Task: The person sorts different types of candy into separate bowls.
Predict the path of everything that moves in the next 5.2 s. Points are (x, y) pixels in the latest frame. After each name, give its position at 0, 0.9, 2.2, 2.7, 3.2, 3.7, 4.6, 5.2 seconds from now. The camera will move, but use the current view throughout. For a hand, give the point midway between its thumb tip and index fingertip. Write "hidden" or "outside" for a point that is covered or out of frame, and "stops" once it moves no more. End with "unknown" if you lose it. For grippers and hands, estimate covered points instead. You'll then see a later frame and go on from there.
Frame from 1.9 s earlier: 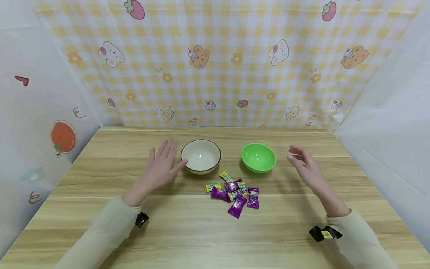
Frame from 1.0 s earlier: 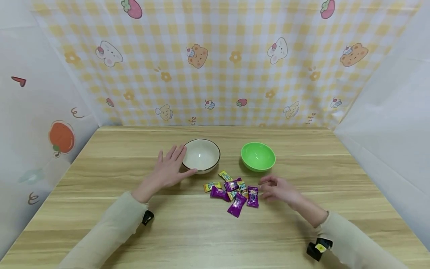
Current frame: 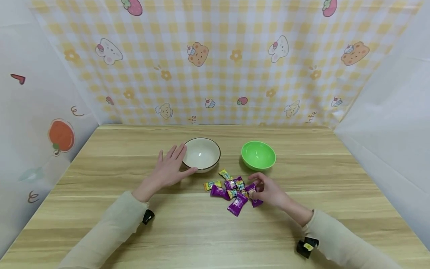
purple wrapped candy: (253, 195) (253, 170) (220, 154) (211, 146) (197, 158) stops
right hand: (248, 189) (249, 163) (216, 148) (208, 140) (211, 143) (224, 172) (232, 186) (231, 186)

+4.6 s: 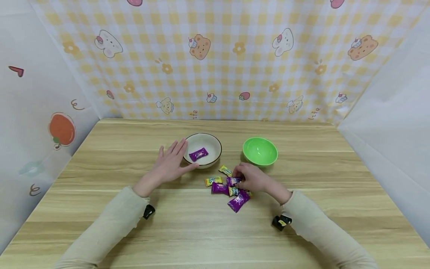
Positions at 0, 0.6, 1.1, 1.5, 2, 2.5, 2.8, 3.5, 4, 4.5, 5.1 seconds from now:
purple wrapped candy: (234, 181) (236, 179) (233, 172) (232, 167) (232, 157) (227, 148) (224, 143) (214, 139) (206, 156) stops
right hand: (233, 183) (232, 183) (229, 176) (228, 169) (227, 156) (221, 148) (218, 142) (208, 138) (207, 138) (213, 149) (216, 184)

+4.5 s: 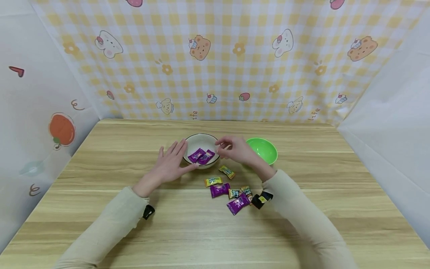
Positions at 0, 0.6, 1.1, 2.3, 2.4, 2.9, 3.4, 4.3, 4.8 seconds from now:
purple wrapped candy: (220, 190) (220, 190) (220, 190) (222, 182) (223, 180) (225, 173) (222, 162) (216, 144) (211, 139)
right hand: (213, 149) (216, 184) (215, 191) (218, 184) (218, 182) (219, 172) (218, 161) (211, 141) (206, 137)

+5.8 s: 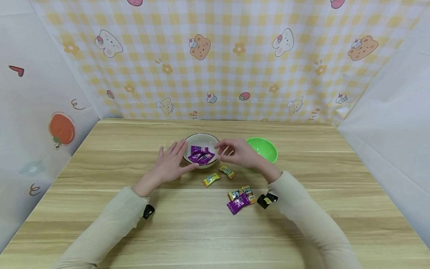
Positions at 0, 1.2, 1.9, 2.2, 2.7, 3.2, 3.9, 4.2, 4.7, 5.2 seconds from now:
purple wrapped candy: (238, 203) (238, 203) (237, 200) (235, 199) (232, 200) (232, 186) (229, 161) (227, 152) (218, 143) (209, 139)
right hand: (214, 154) (235, 202) (236, 202) (234, 202) (236, 198) (236, 184) (233, 158) (231, 149) (221, 141) (212, 137)

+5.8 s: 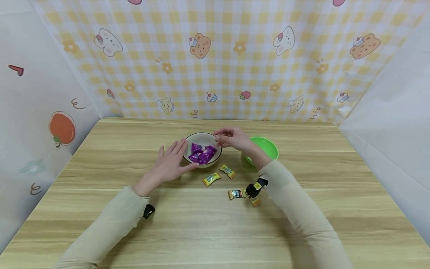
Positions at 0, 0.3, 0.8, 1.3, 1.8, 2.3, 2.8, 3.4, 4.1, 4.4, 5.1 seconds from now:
yellow wrapped candy: (212, 179) (212, 179) (212, 179) (212, 179) (212, 179) (212, 179) (212, 179) (212, 178) (217, 181) (219, 181) (220, 186)
right hand: (213, 136) (219, 139) (236, 147) (248, 154) (260, 151) (261, 151) unknown

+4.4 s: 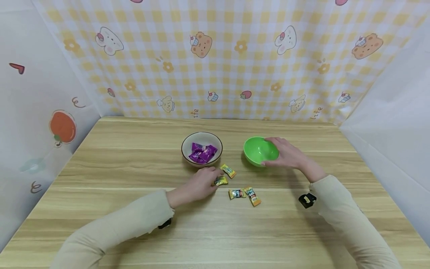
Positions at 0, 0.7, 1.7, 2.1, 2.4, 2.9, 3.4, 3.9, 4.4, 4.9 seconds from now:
yellow wrapped candy: (220, 181) (221, 185) (238, 157) (247, 147) (250, 144) (257, 146) (260, 157) stops
left hand: (218, 182) (220, 187) (236, 157) (245, 146) (250, 143) (257, 144) (254, 147) (245, 168) (234, 184) (237, 191)

